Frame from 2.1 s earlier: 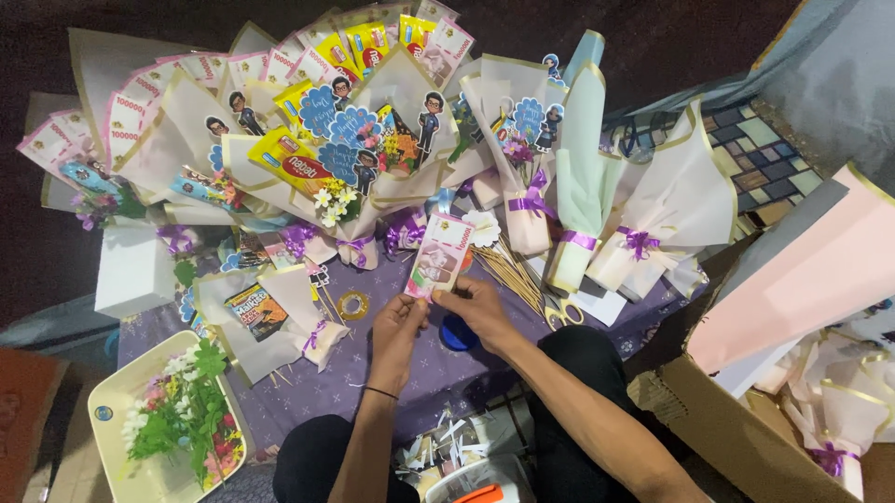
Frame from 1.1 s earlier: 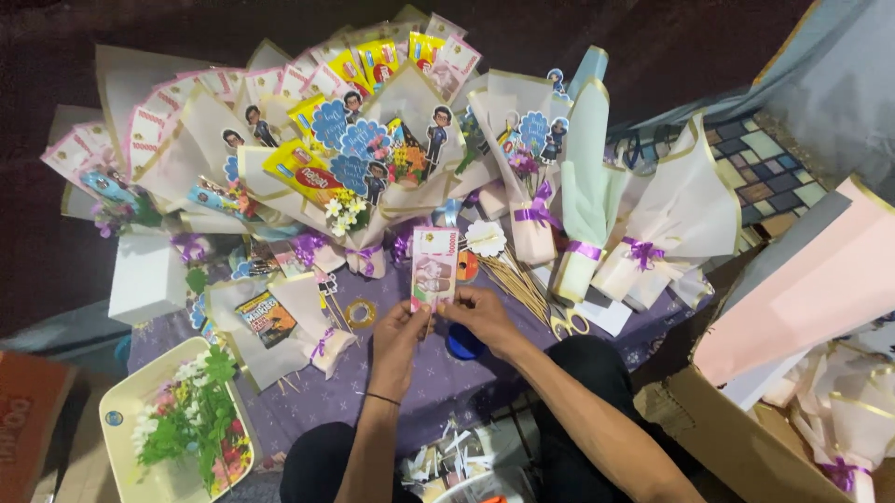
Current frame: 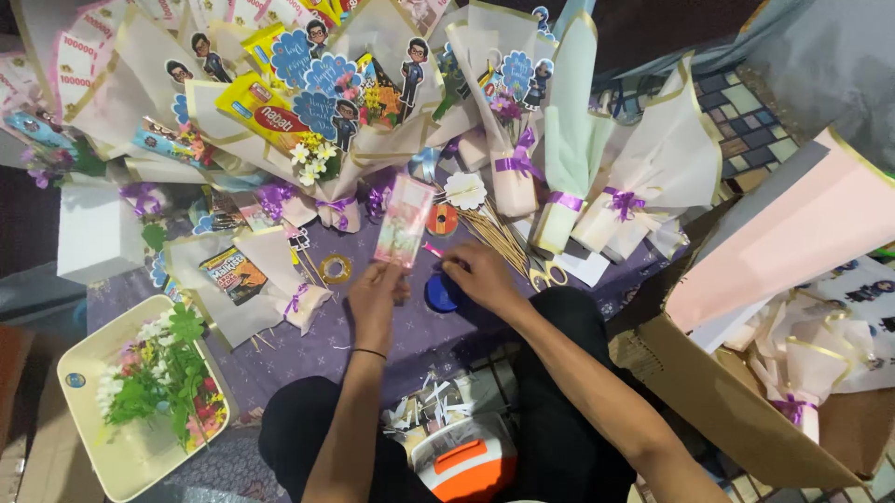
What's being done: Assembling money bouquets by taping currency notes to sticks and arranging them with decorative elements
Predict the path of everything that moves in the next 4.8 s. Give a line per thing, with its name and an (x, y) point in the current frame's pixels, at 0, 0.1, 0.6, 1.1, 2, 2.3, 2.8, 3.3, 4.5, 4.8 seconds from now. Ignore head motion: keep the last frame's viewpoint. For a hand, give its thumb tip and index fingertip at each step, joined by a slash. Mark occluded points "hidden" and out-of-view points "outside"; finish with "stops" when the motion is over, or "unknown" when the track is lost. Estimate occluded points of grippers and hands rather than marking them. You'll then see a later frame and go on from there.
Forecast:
pink banknote on a stick: (404, 221) (396, 221) (385, 223) (369, 220) (386, 218) (414, 224) (417, 229) (421, 237) (443, 230) (445, 234)
blue tape dispenser: (442, 292) (442, 294) (425, 302) (404, 308) (411, 293) (419, 285) (423, 288) (417, 309) stops
left hand: (399, 267)/(400, 267) (391, 266)/(395, 268) (389, 269)/(393, 270) (384, 264)/(386, 266) (392, 267)/(396, 265) (405, 267)/(407, 269) (412, 270)/(412, 279) (416, 279)/(419, 287) (424, 290)/(430, 285) (425, 291)/(429, 280)
right hand: (445, 267)/(443, 261) (450, 282)/(453, 268) (454, 293)/(448, 273) (427, 310)/(419, 304) (441, 304)/(438, 306) (451, 292)/(448, 297) (445, 288)/(452, 287) (445, 282)/(443, 280) (427, 287)/(429, 283) (429, 281)/(434, 281)

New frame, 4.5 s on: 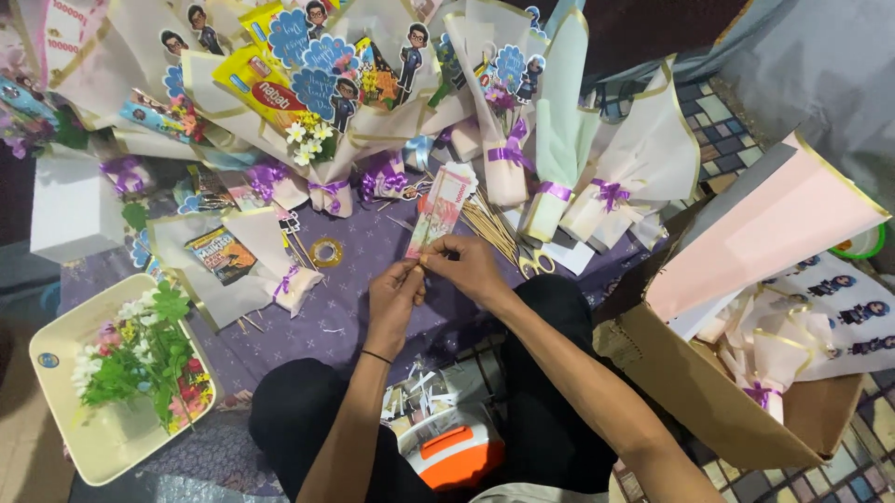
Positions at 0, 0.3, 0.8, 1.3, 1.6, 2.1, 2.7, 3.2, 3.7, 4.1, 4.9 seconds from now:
pink banknote on a stick: (441, 211) (443, 216) (448, 222) (446, 228) (440, 226) (420, 219) (412, 227) (405, 214) (383, 205) (385, 196) (379, 225)
left hand: (420, 270)/(426, 266) (421, 270)/(425, 261) (423, 267)/(429, 275) (418, 266)/(421, 271) (423, 268)/(420, 278) (413, 266)/(415, 274) (409, 269)/(406, 268) (393, 261)/(395, 265) (407, 249)/(409, 246) (407, 238)/(407, 245) (384, 235)/(383, 232)
right hand: (425, 264)/(426, 261) (426, 260)/(430, 260) (428, 264)/(442, 253) (427, 265)/(439, 252) (429, 267)/(441, 255) (411, 268)/(418, 261) (410, 277)/(417, 278) (414, 260)/(417, 274) (423, 259)/(412, 250) (418, 258)/(409, 267) (422, 270)/(413, 273)

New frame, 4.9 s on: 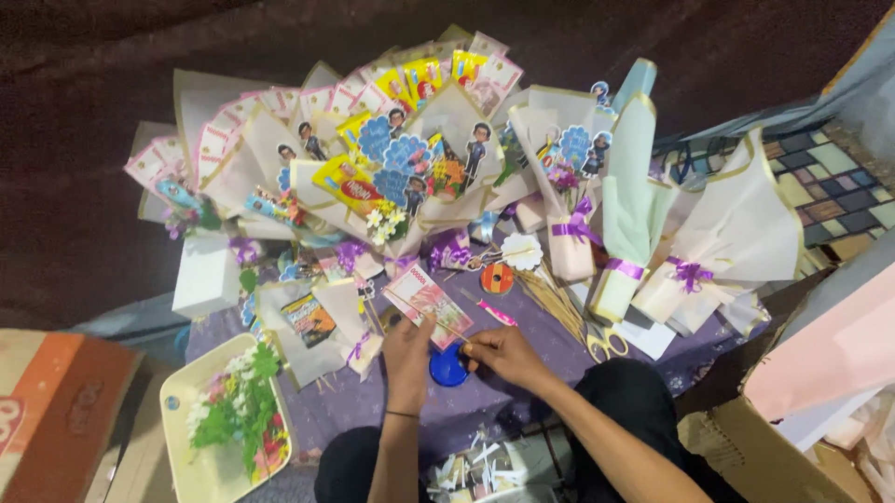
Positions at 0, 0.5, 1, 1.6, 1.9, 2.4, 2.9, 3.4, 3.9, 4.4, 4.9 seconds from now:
pink banknote on a stick: (428, 306) (426, 322) (434, 334) (443, 302) (441, 316) (431, 341) (435, 371) (438, 389) (435, 382) (434, 360) (435, 347)
left hand: (430, 317)/(431, 313) (384, 312)/(388, 310) (383, 311)/(391, 308) (385, 332)/(378, 330) (453, 315)/(447, 305) (391, 324)/(386, 316) (403, 350)/(402, 340) (404, 370)/(404, 365) (400, 360)/(402, 354) (400, 333)/(404, 331) (400, 330)/(404, 323)
right hand: (468, 350)/(460, 353) (474, 351)/(465, 354) (473, 352)/(464, 356) (486, 336)/(477, 333) (483, 347)/(473, 347) (475, 360)/(467, 364) (485, 377)/(480, 381) (491, 397)/(485, 401) (488, 393)/(484, 399) (475, 368)/(471, 367) (473, 346)/(476, 355)

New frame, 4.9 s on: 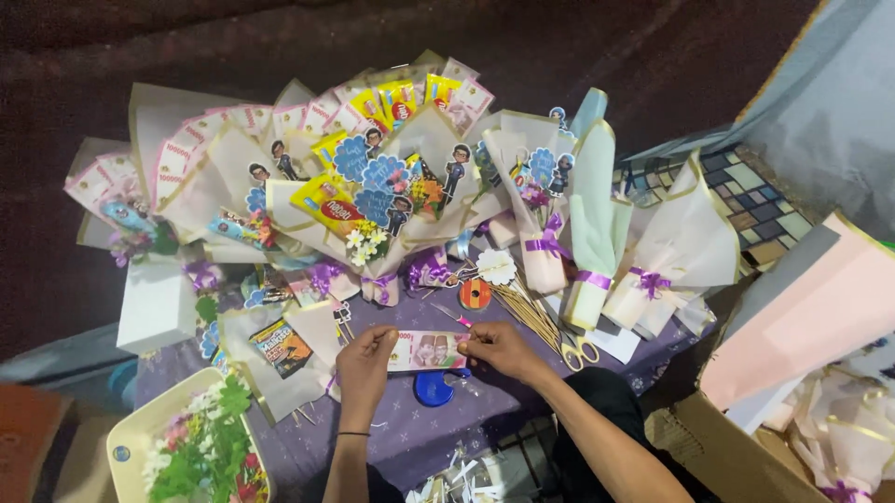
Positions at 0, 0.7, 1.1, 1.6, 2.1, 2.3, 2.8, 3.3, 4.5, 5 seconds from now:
pink banknote on a stick: (427, 351) (427, 349) (425, 351) (435, 338) (438, 330) (437, 332) (428, 328) (457, 291) (486, 279) (486, 285)
small bouquet with black snack packet: (292, 355) (292, 355) (292, 355) (292, 355) (292, 355) (292, 355) (292, 355) (292, 355) (292, 340) (292, 336)
left hand: (393, 337)/(396, 330) (392, 335)/(393, 331) (392, 340)/(394, 335) (405, 341)/(401, 337) (402, 340)/(399, 338) (400, 338)/(399, 338) (386, 335)/(385, 335) (330, 356)/(332, 352) (348, 364)/(286, 380) (343, 354)/(279, 382)
right hand: (462, 348)/(465, 356) (459, 342)/(467, 344) (460, 337)/(457, 337) (465, 324)/(465, 328) (469, 322)/(467, 325) (473, 319)/(468, 322) (462, 348)/(463, 356) (489, 319)/(488, 335) (509, 308)/(507, 321) (508, 313)/(500, 320)

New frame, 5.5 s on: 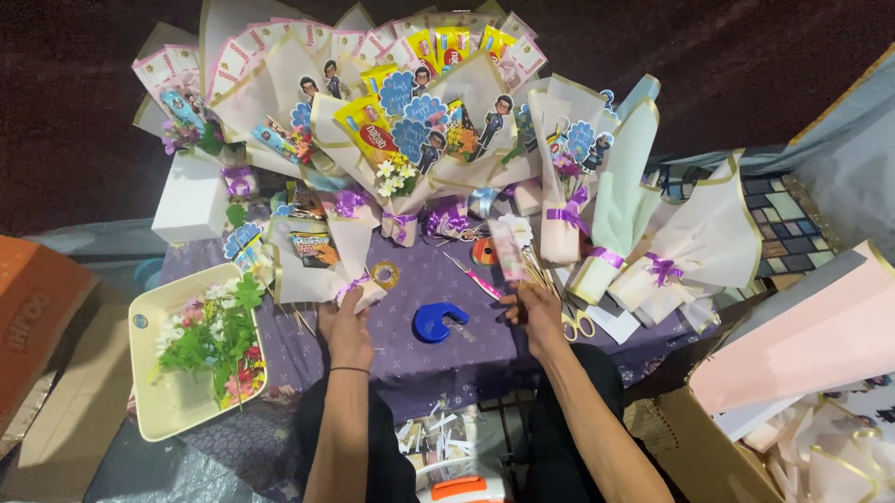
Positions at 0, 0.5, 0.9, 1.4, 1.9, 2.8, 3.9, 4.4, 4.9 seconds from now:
pink banknote on a stick: hidden hidden hidden (359, 218) (359, 218) (359, 218) (342, 223) (353, 233) (440, 236)
small bouquet with black snack packet: (324, 260) (311, 257) (317, 246) (301, 241) (291, 241) (274, 251) (252, 248) (253, 256) (321, 260)
left hand: (363, 284)/(336, 283) (364, 293)/(340, 278) (363, 290)/(343, 258) (339, 297)/(345, 262) (288, 290)/(311, 265) (301, 293)/(304, 263) (284, 284)/(291, 254) (283, 291)/(294, 260) (337, 284)/(344, 277)
right hand: (523, 287)/(514, 285) (529, 280)/(524, 273) (537, 280)/(540, 262) (515, 291)/(513, 274) (497, 297)/(491, 285) (491, 301)/(485, 294) (362, 260)/(370, 258) (389, 283)/(394, 285) (460, 297)/(459, 298)

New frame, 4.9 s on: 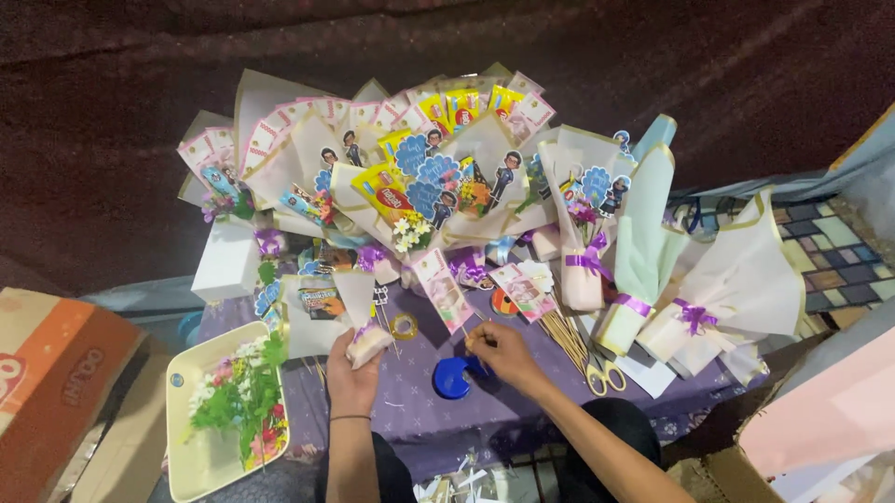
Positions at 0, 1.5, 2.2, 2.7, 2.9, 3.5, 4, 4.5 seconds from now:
pink banknote on a stick: (442, 289) (432, 303) (435, 308) (433, 309) (434, 301) stops
left hand: (349, 335)/(357, 326) (423, 309)/(422, 301) (414, 301)/(415, 290) (415, 301)/(415, 294) (418, 307)/(412, 301) (424, 305)/(417, 292) stops

